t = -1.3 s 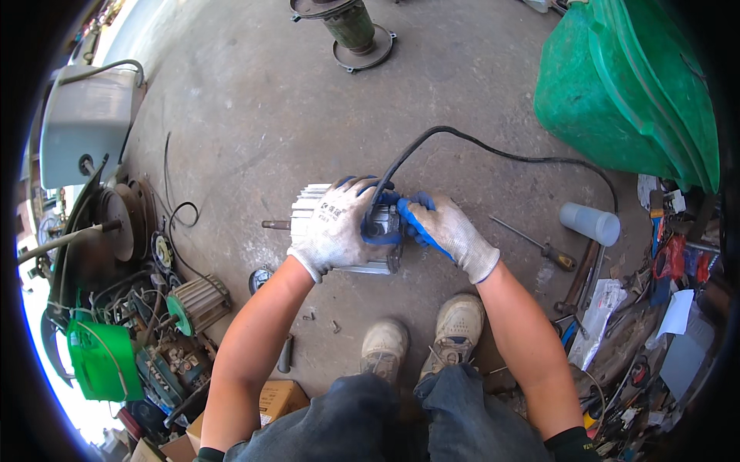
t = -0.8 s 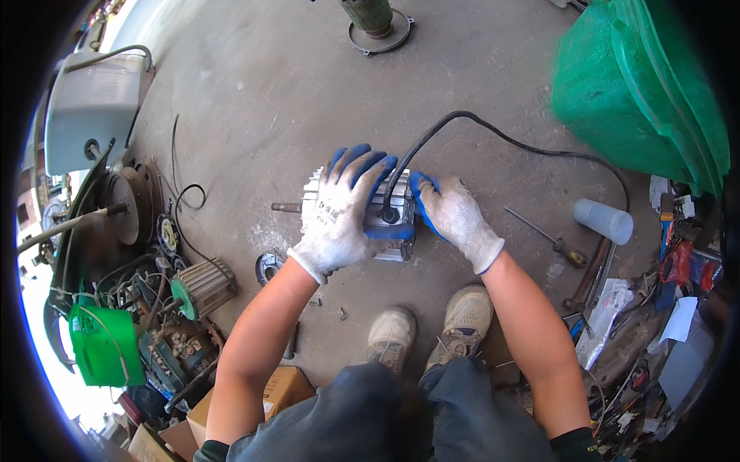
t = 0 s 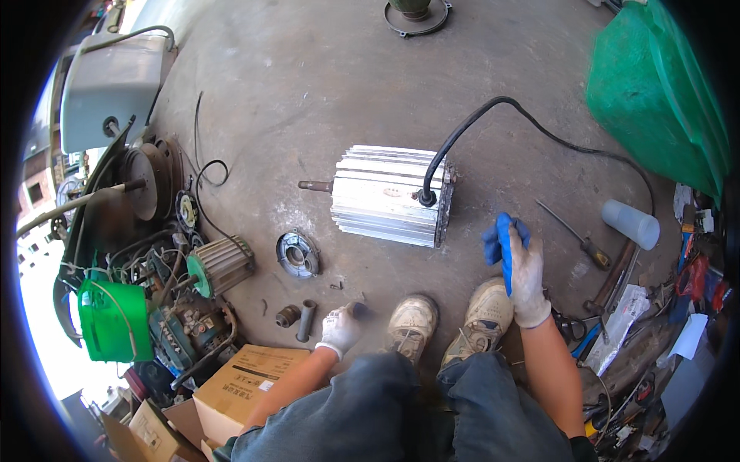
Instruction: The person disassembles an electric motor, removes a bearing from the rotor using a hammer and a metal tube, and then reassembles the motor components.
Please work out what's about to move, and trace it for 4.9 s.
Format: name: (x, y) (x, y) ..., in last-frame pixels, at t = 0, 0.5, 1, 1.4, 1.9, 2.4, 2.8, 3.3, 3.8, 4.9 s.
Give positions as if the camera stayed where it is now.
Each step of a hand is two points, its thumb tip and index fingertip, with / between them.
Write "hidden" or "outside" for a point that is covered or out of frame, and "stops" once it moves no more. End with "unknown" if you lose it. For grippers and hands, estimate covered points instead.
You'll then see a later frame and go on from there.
small metal bolt: (360, 310) (436, 290) (447, 247) (437, 247) (436, 245) (436, 247) (432, 245) (434, 246) (438, 247) hidden
small metal bolt: (335, 285) (335, 285) (335, 285) (335, 285) (335, 285) (335, 285) (335, 285) (335, 285) (335, 286) (478, 231)
left hand: (362, 315)/(362, 308) (425, 305)/(433, 296) (401, 249)/(396, 171) (399, 246)/(401, 170) unknown
right hand: (499, 223)/(486, 236) (442, 307)/(441, 287) (457, 257)/(457, 248) (446, 253)/(447, 245) (445, 252)/(445, 245) (448, 251)/(451, 246) (441, 253)/(447, 255) (447, 252)/(443, 249) (452, 255)/(451, 253) (484, 241)/(481, 225)

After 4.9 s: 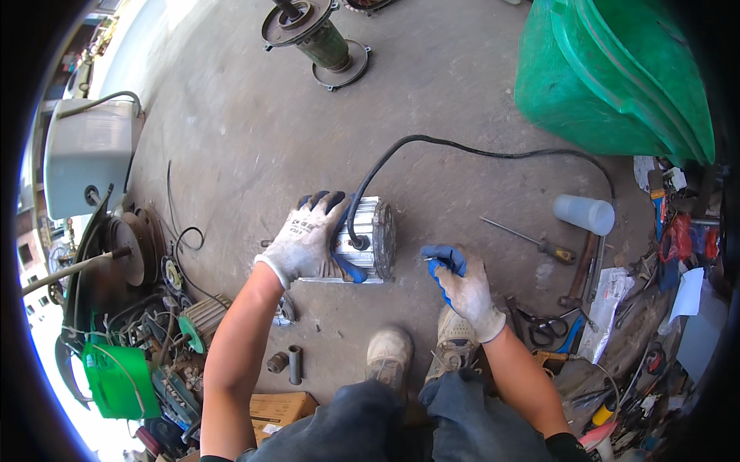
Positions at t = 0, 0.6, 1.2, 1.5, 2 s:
silver finned electric motor with black cable: (338, 239) (341, 274) (344, 283) stops
small metal bolt: (425, 259) (400, 235) (392, 246) stops
left hand: (355, 277)/(351, 197) (365, 315)/(356, 266) (369, 324)/(360, 290) stops
right hand: (433, 267)/(428, 253) (410, 238)/(406, 231) (402, 252)/(398, 250) (399, 249)/(396, 250) (395, 243)/(402, 246)

